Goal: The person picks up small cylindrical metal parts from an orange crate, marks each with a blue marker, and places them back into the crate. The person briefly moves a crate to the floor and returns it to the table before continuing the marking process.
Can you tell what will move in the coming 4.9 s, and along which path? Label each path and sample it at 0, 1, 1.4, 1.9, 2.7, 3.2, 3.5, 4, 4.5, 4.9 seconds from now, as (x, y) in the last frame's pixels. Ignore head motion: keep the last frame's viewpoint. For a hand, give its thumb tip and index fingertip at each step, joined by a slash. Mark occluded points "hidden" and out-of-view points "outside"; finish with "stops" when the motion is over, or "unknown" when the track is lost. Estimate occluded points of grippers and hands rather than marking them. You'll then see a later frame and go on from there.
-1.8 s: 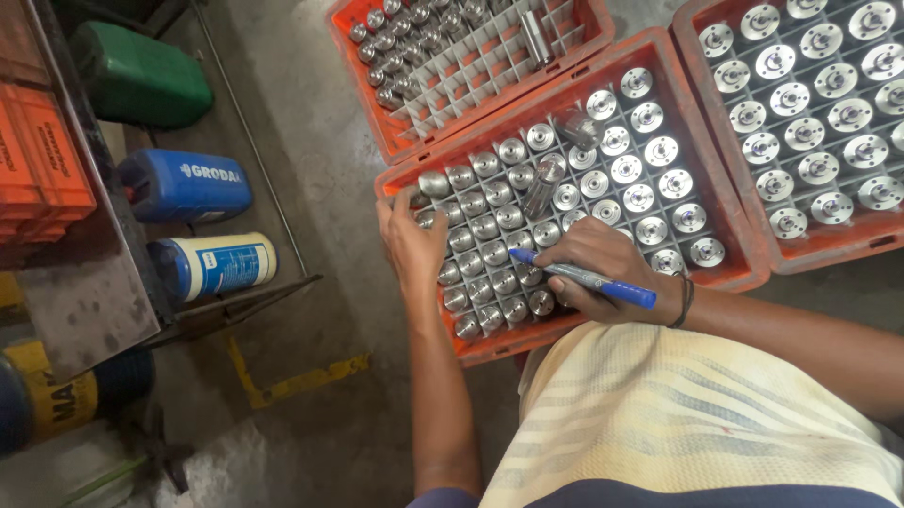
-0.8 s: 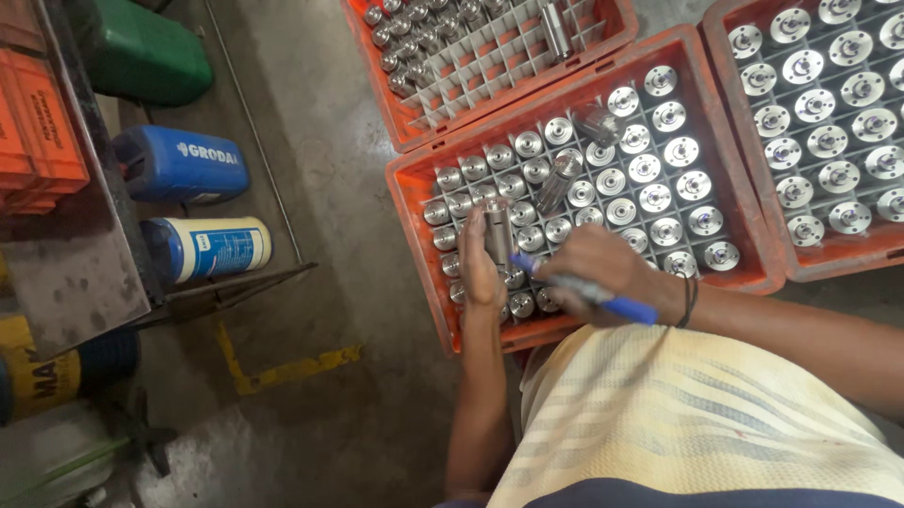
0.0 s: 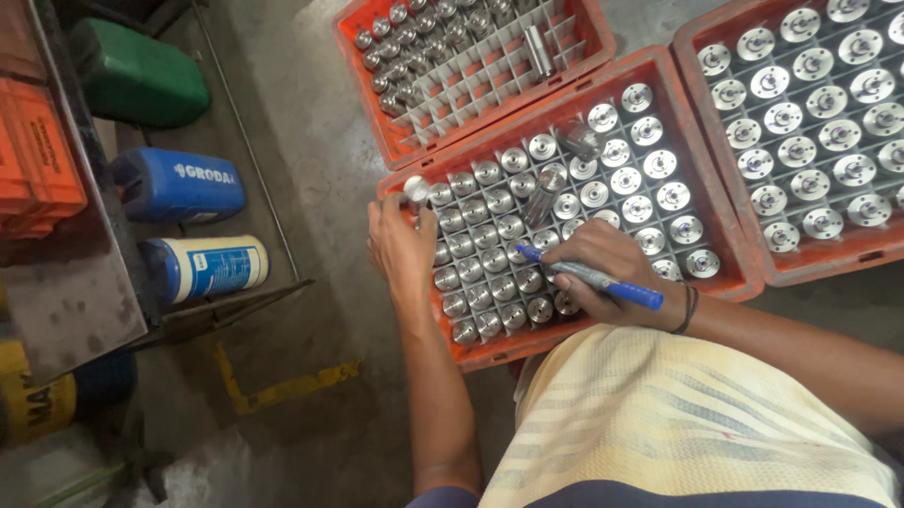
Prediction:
blue marker: (590, 277) (733, 245) (785, 274) (748, 292) (772, 267) (718, 323) (741, 298) (775, 279) (781, 276) (734, 316)
cylindrical metal part: (579, 138) (579, 138) (579, 138) (541, 151) (625, 246) (635, 239) (639, 254) (650, 254) hidden hidden
cylindrical metal part: hidden hidden hidden hidden (647, 226) (647, 226) (647, 226) (647, 226) (637, 230) (622, 226)
left hand: (430, 210)/(405, 199) (541, 225)/(530, 185) (517, 212)/(502, 172) (547, 142)/(524, 119) (623, 244)/(593, 231) (586, 215)/(606, 207) (611, 222)/(607, 211) (643, 256)/(619, 224) (645, 236)/(613, 219) (597, 202)/(614, 192)
right hand: (560, 277)/(551, 260) (694, 233)/(685, 215) (744, 264)/(731, 247) (713, 280)/(702, 262) (731, 261)/(721, 244) (685, 298)/(682, 285) (694, 303)/(686, 289) (734, 272)/(723, 252) (738, 268)/(728, 248) (697, 300)/(692, 283)

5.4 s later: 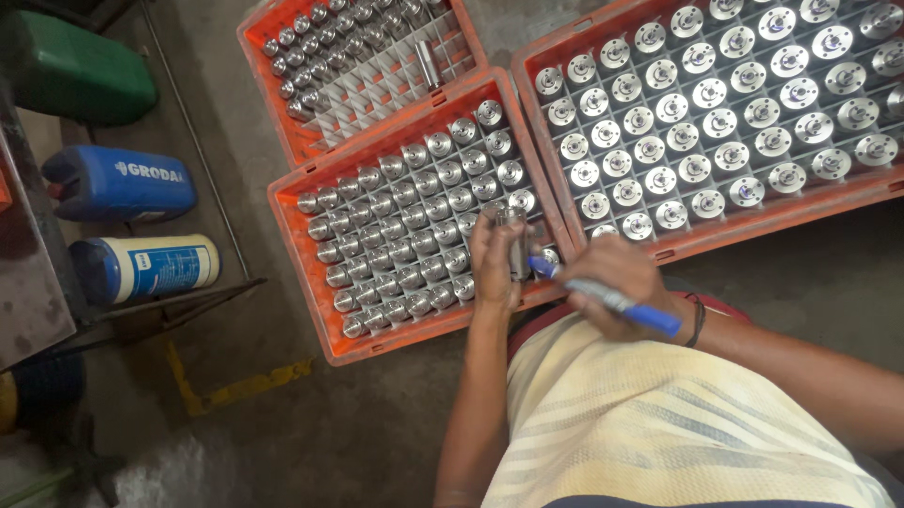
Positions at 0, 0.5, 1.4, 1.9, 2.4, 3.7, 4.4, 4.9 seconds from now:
blue marker: (605, 295) (623, 281) (597, 287) (609, 276) (627, 262) (577, 317) (612, 277) (614, 269)
cylindrical metal part: (516, 250) (532, 231) stops
cylindrical metal part: hidden hidden (510, 246) (488, 228) hidden hidden hidden hidden
cylindrical metal part: hidden hidden hidden hidden (445, 229) (502, 242) (367, 81) (367, 81)
cylindrical metal part: hidden hidden hidden hidden (508, 198) hidden (507, 218) (450, 192)
left hand: (514, 222)/(507, 202) (525, 237)/(494, 221) (501, 216)/(505, 209) (501, 230)/(478, 209) (486, 201)/(473, 190) (478, 219)/(507, 212) (524, 226)/(500, 199) (455, 205)/(439, 179)
right hand: (568, 298)/(562, 282) (590, 275)/(584, 259) (562, 292)/(555, 278) (575, 273)/(568, 258) (592, 257)/(586, 241) (550, 297)/(545, 286) (579, 272)/(574, 258) (574, 272)/(569, 258)

